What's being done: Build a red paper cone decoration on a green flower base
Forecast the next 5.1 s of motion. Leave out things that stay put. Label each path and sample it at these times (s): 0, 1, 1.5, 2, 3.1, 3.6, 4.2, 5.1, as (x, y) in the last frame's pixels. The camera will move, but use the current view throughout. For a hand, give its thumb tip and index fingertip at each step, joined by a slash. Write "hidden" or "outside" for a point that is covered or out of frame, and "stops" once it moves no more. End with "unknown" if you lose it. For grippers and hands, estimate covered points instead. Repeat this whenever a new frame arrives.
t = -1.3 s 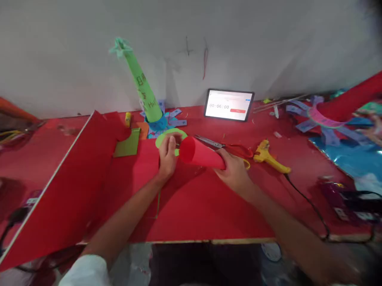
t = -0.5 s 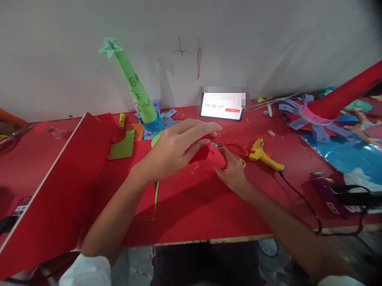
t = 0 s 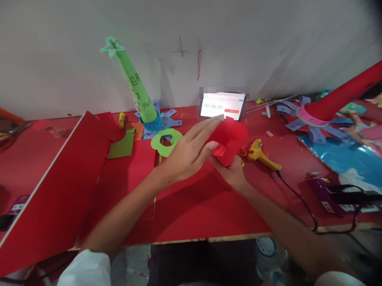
red paper cone: (227, 141) (214, 150) (224, 172) (222, 156) (217, 157) (225, 167) (218, 163) (221, 141)
left hand: (216, 147)/(230, 119) (200, 117)/(202, 126) (230, 150)/(214, 155) (203, 119)/(204, 137) (215, 138)/(196, 150) (225, 145)/(210, 161) (223, 140)/(210, 155) (213, 132)/(199, 146)

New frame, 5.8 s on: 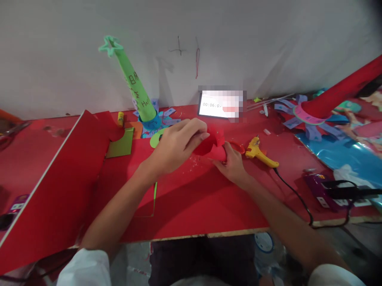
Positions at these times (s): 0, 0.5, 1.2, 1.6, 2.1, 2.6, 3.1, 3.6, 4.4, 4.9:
red paper cone: (212, 148) (217, 145) (211, 138) (211, 139) (210, 138) (210, 139) (212, 138) (207, 139) stops
left hand: (205, 133)/(204, 138) (217, 148)/(209, 153) (200, 122)/(198, 136) (206, 132)/(197, 140) (202, 127)/(201, 130) (201, 129)/(199, 136) (204, 132)/(202, 136) (195, 121)/(198, 116) (203, 132)/(200, 138) (202, 131)/(200, 136)
right hand: (209, 158)/(212, 143) (210, 155)/(214, 142) (212, 151)/(216, 138) (211, 152)/(216, 139) (212, 151)/(214, 142) (211, 152)/(215, 136) (212, 150)/(214, 139) (211, 153)/(213, 138) (209, 154)/(213, 138) (212, 151)/(214, 138)

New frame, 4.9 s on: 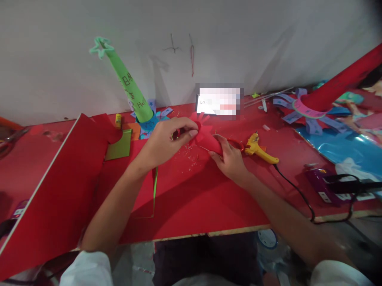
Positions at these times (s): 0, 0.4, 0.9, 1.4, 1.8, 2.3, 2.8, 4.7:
left hand: (197, 130)/(196, 135) (201, 134)/(193, 142) (201, 134)/(199, 138) (205, 135)/(201, 142) (199, 135)/(197, 140) (200, 127)/(196, 140) (206, 136)/(202, 142) (198, 131)/(198, 134)

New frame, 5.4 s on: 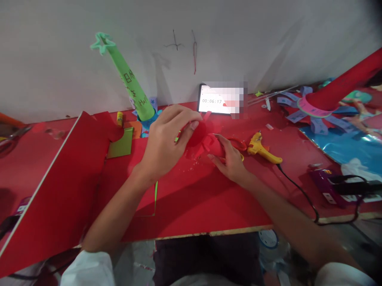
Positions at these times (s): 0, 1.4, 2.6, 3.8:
red paper cone: (206, 141) (215, 156) (209, 139) (217, 139)
green paper flower cutout: (154, 139) (154, 139) (154, 139) (161, 146)
left hand: (196, 121)/(204, 125) (217, 142)/(214, 150) (160, 140)/(149, 128) (164, 143)/(151, 127)
right hand: (208, 155)/(211, 135) (206, 160)/(206, 146) (212, 148)/(211, 138) (212, 150)/(213, 143)

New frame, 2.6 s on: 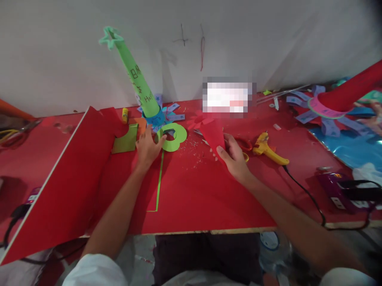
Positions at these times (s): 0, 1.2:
red paper cone: (214, 137) (222, 137)

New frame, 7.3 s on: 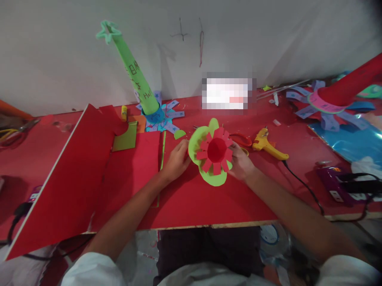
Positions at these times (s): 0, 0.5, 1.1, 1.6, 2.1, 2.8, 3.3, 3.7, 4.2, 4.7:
red paper cone: (215, 151) (215, 145) (214, 137) (211, 145) (215, 146) (223, 153) (224, 153) (225, 154) (207, 149) (163, 133)
green paper flower cutout: (208, 156) (202, 152) (186, 149) (187, 160) (201, 168) (160, 139) (178, 141) (190, 152) (192, 158) (192, 158)
left hand: (195, 155)/(197, 142) (197, 158)/(199, 144) (185, 144)/(191, 146) (195, 154)/(194, 146) (195, 156)/(198, 159) (161, 130)/(160, 132) (170, 132)/(168, 133) (184, 141)/(183, 141) (199, 158)/(202, 137) (165, 142)/(160, 127)

